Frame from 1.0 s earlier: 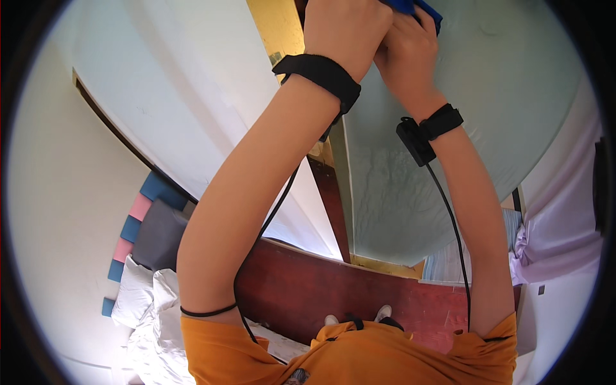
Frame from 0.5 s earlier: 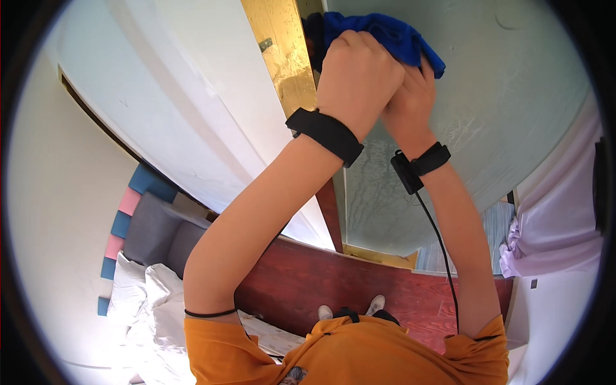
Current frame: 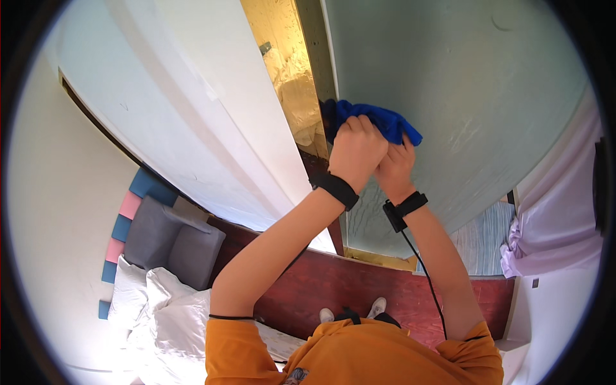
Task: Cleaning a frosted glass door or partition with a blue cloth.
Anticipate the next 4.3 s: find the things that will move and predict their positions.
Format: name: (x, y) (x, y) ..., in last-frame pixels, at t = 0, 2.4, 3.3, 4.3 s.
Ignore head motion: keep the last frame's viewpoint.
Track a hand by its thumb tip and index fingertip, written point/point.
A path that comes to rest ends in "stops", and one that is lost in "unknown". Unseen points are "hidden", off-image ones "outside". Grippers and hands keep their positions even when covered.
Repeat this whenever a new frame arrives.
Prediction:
blue cleaning cloth: (377, 119) outside (384, 101) (371, 162)
left hand: (360, 141)/(360, 137) (351, 6)/outside (359, 117)/(362, 112) (354, 171)/(357, 166)
right hand: (370, 149)/(371, 141) (407, 20)/outside (383, 128)/(374, 120) (371, 180)/(364, 173)

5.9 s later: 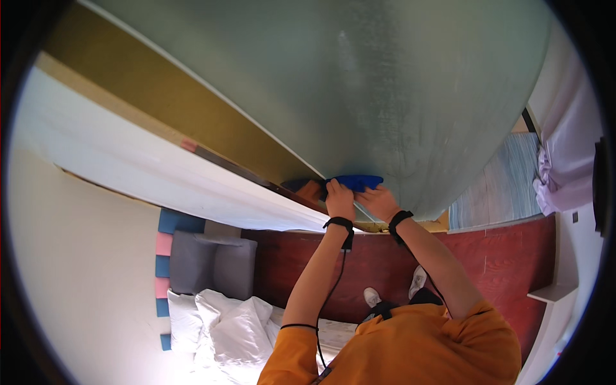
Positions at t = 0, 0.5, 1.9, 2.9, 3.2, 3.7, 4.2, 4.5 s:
blue cleaning cloth: (355, 183) (360, 188) (272, 46) (266, 37) (324, 137) (340, 153) (347, 170) (348, 176)
left hand: (344, 200)/(341, 191) (348, 201)/(346, 196) (241, 97)/(227, 76) (220, 80)/(214, 65) (310, 164)/(304, 155) (331, 176)/(324, 160) (337, 186)/(329, 172) (336, 187)/(333, 178)
right hand: (362, 201)/(355, 197) (367, 204)/(360, 200) (301, 84)/(264, 78) (282, 81)/(249, 77) (349, 161)/(332, 159) (356, 178)/(346, 173) (357, 192)/(346, 186) (364, 196)/(348, 188)

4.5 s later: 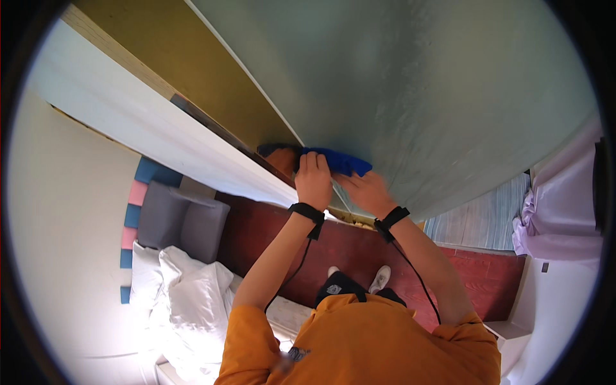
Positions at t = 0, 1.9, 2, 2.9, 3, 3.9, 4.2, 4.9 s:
blue cleaning cloth: (338, 162) hidden hidden hidden hidden (362, 172) (355, 172) (340, 170)
left hand: (323, 171)/(322, 161) (318, 159)/(320, 145) (318, 158)/(321, 144) unknown

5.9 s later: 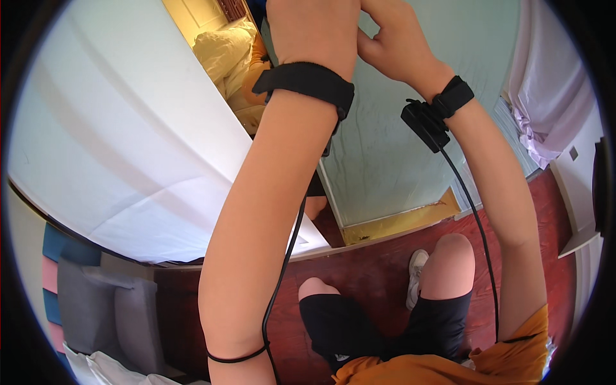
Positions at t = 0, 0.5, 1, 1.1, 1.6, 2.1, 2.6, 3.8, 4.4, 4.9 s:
blue cleaning cloth: outside outside (355, 20) (356, 28) (334, 33) (334, 39) (324, 42) (337, 61) (338, 54) (318, 64)
left hand: outside (332, 23)/(322, 4) (333, 56)/(342, 45) (338, 62)/(350, 51) (335, 72)/(333, 47) (343, 75)/(328, 53) (332, 75)/(324, 54) (349, 92)/(340, 76) (349, 84)/(338, 72) (326, 96)/(321, 84)
right hand: (351, 17)/outside (359, 41)/(337, 17) (373, 71)/(352, 48) (377, 87)/(360, 65) (371, 96)/(352, 74) (358, 97)/(347, 77) (355, 107)/(336, 83) (353, 122)/(340, 101) (349, 121)/(341, 98) (351, 121)/(333, 100)

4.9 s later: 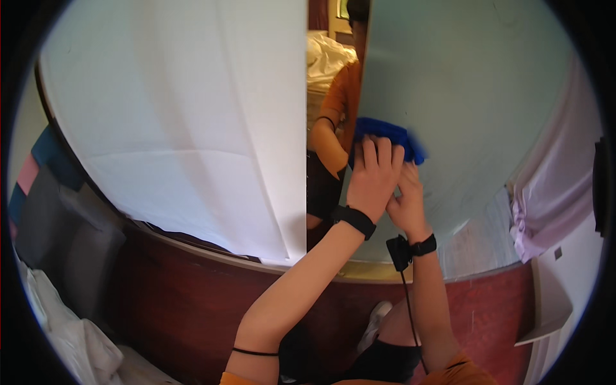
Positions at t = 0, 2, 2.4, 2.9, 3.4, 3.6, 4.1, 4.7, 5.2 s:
blue cleaning cloth: (388, 133) (418, 103) (411, 119) (396, 155) (395, 158) (391, 161) (384, 166) (379, 174) (379, 173)
left hand: (383, 160)/(386, 151) (382, 103)/(397, 89) (376, 123)/(387, 106) (369, 159)/(379, 148) (365, 166)/(375, 157) (364, 167)/(373, 156) (361, 175)/(370, 162) (358, 184)/(366, 170) (362, 187)/(370, 170)
right hand: (389, 185)/(385, 164) (394, 149)/(394, 109) (392, 160)/(386, 129) (382, 195)/(374, 163) (380, 201)/(371, 166) (378, 202)/(370, 169) (372, 202)/(365, 173) (370, 206)/(360, 182) (368, 200)/(358, 178)

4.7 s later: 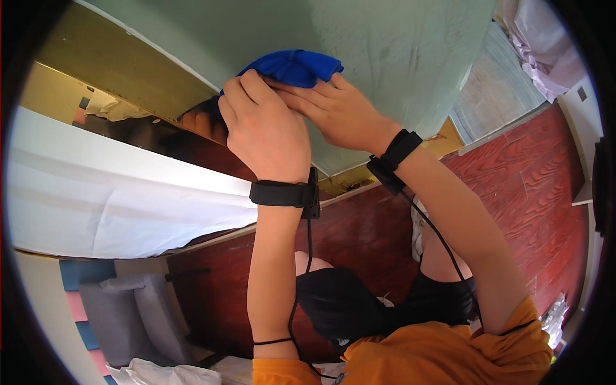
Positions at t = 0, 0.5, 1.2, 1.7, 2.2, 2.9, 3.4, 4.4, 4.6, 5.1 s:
blue cleaning cloth: (291, 68) (288, 68) (277, 8) (294, 54) (293, 77) (301, 89) (291, 7) (308, 97) (311, 104) (314, 107)
left hand: (267, 99)/(258, 78) (271, 99)/(261, 75) (238, 49)/(228, 15) (262, 79)/(244, 48) (282, 107)/(263, 81) (288, 121)/(273, 95) (261, 57)/(259, 19) (289, 122)/(286, 103) (292, 126)/(294, 118) (295, 126)/(297, 123)
right hand: (315, 109)/(275, 93) (304, 105)/(268, 90) (271, 60)/(236, 34) (281, 93)/(249, 66) (302, 118)/(275, 97) (310, 117)/(292, 109) (304, 51)/(280, 32) (325, 125)/(300, 114) (331, 133)/(311, 123) (332, 135)/(319, 129)

